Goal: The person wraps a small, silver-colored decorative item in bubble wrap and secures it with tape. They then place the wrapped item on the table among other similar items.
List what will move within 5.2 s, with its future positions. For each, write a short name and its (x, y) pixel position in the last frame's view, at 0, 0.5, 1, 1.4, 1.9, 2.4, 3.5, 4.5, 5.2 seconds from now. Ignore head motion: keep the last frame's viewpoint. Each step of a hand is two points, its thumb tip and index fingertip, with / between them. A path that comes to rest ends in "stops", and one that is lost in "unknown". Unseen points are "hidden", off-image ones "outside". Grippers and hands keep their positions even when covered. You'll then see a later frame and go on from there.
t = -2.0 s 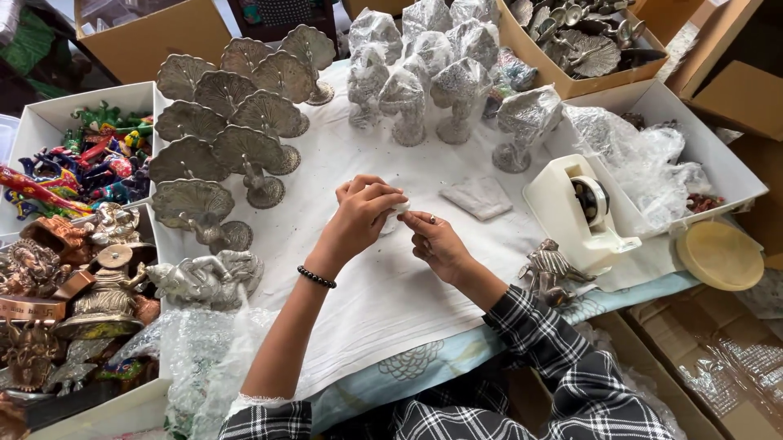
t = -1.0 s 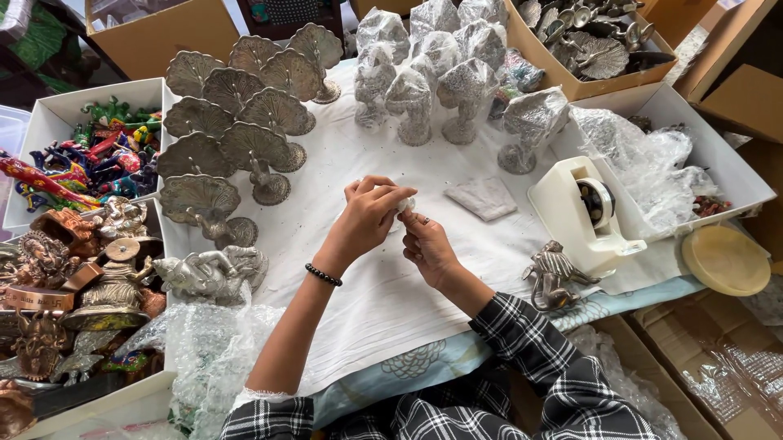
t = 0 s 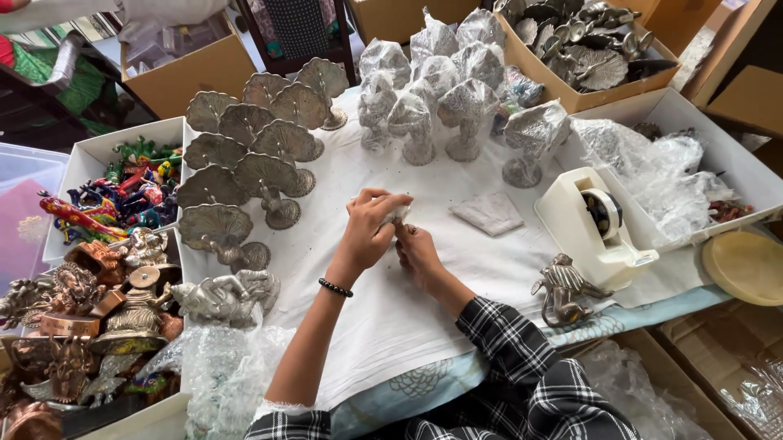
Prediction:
silver peacock figurine in bubble wrap: (396, 218) (392, 229) (373, 222) (384, 223) (380, 228) (371, 234) (370, 237) (362, 242) (363, 240)
left hand: (388, 227)/(407, 201) (375, 232)/(400, 218) (346, 238)/(323, 209) (361, 238)/(351, 227) (362, 242)/(356, 233) (372, 255)/(380, 247) (379, 258)/(381, 251) stops
right hand: (395, 216)/(403, 239) (401, 253)/(408, 214) (397, 235)/(398, 207) (402, 237)/(407, 221) (400, 234)/(406, 209) (411, 234)/(410, 230) (422, 226)/(416, 215) (413, 240)/(394, 236) (408, 241)/(405, 235)

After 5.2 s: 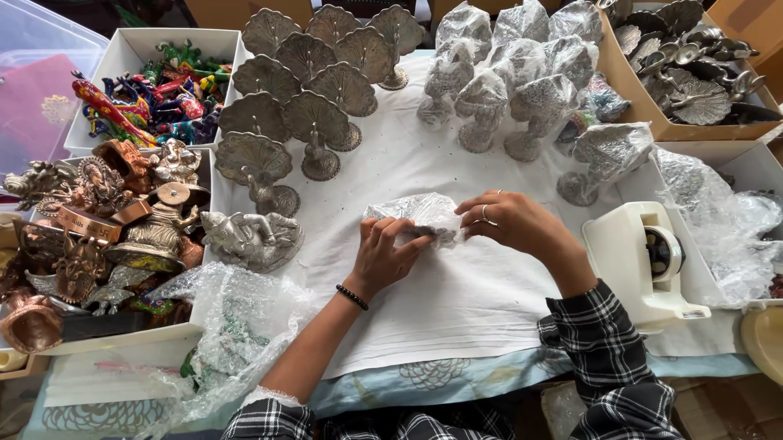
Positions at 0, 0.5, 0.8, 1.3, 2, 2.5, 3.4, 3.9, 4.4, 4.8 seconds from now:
silver peacock figurine in bubble wrap: (416, 216) (414, 217) (417, 218) (420, 216) (421, 216) (420, 216) (417, 222) (415, 220) (421, 215) (435, 213)
left hand: (420, 244)/(431, 238) (414, 238)/(431, 237) (414, 239)/(429, 238) (440, 250)/(445, 231) (448, 252)/(433, 228) (436, 241)/(433, 237) (443, 263)/(432, 272) (441, 281)/(444, 277) (359, 205)/(355, 198) (315, 194)/(283, 170)
right hand: (466, 231)/(464, 224) (452, 235)/(460, 237) (454, 240)/(463, 250) (453, 239)/(464, 251) (455, 233)/(470, 254) (455, 234)/(470, 255) (455, 236)/(470, 255) (458, 227)/(477, 246) (463, 226)/(481, 244) (476, 224)/(489, 235)

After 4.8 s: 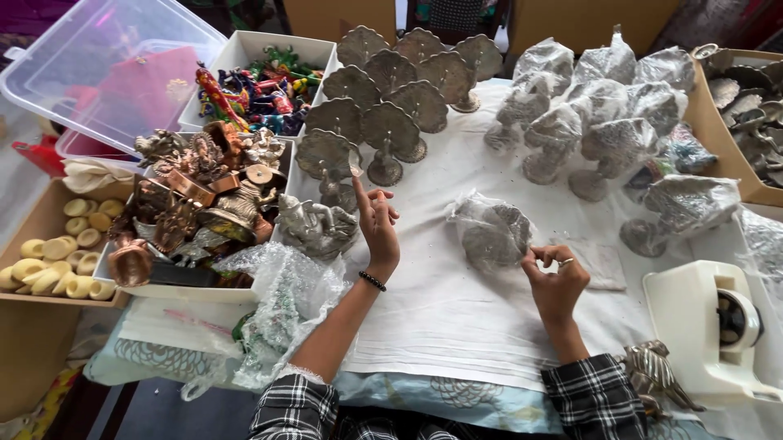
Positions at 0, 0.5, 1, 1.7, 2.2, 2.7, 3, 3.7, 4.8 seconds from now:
left hand: (381, 198)/(355, 172) (373, 192)/(361, 187) (222, 166)/(233, 170) (123, 308)/(132, 322) (159, 288)/(164, 294) (159, 287)/(166, 297) (171, 288)/(166, 294) (168, 285)/(133, 301) (498, 267)/(528, 230)
right hand: (532, 249)/(544, 262) (535, 254)/(545, 267) (532, 256)/(541, 272) (535, 269)/(541, 285) (537, 271)/(541, 289) (534, 268)/(539, 284) (532, 265)/(538, 281) (535, 265)/(539, 279) (530, 260)/(528, 252)

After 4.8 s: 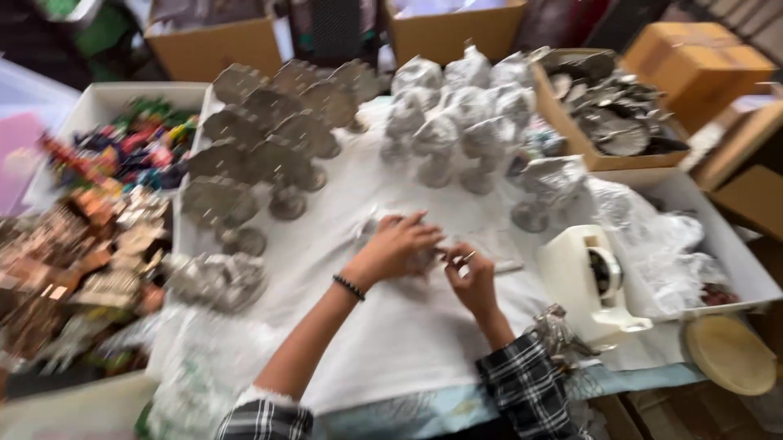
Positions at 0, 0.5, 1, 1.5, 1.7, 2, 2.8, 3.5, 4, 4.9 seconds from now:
silver peacock figurine in bubble wrap: (398, 242) (394, 233) (400, 232) (399, 233) (400, 233) (400, 232) (396, 232) (390, 234) (390, 220) (394, 227)
strip of clear tape: hidden hidden hidden (639, 321) (640, 324) (640, 328) (642, 338) hidden hidden hidden
left hand: (423, 276)/(441, 235) (431, 266)/(435, 257) (437, 263)/(439, 254) (439, 266)/(441, 258) (437, 264)/(439, 255) (437, 264)/(439, 255) (435, 266)/(438, 258) (425, 278)/(430, 258) (414, 271)/(405, 262) (413, 281)/(415, 265)
right hand: (450, 263)/(446, 255) (492, 274)/(489, 259) (641, 313)/(646, 309) (659, 328)/(673, 322) (664, 331)/(678, 326) (663, 337)/(677, 335) (651, 347)/(658, 339) (419, 264)/(422, 247) (454, 225)/(456, 220) (434, 238)/(435, 232)

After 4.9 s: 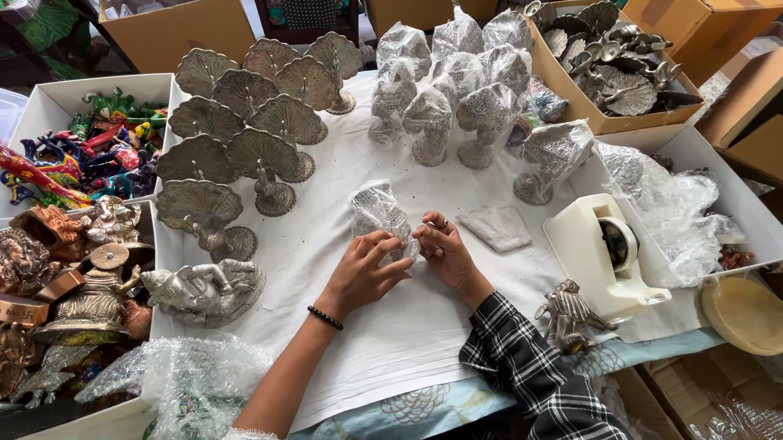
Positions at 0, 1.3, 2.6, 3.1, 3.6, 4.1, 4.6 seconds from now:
silver peacock figurine in bubble wrap: (382, 220) (378, 223) (375, 224) (376, 222) (378, 220) (391, 231) (391, 241)
left hand: (406, 277)/(407, 261) (403, 277)/(392, 261) (401, 276)/(408, 263) (386, 267)/(408, 262) (395, 266)/(403, 262) (377, 255)/(358, 240) (383, 255)/(370, 238)
right hand: (426, 228)/(427, 220) (402, 262)/(413, 217) (401, 262)/(405, 223) (414, 241)/(420, 213) (399, 244)/(416, 210) (394, 214)/(392, 179) (439, 216)/(430, 174)

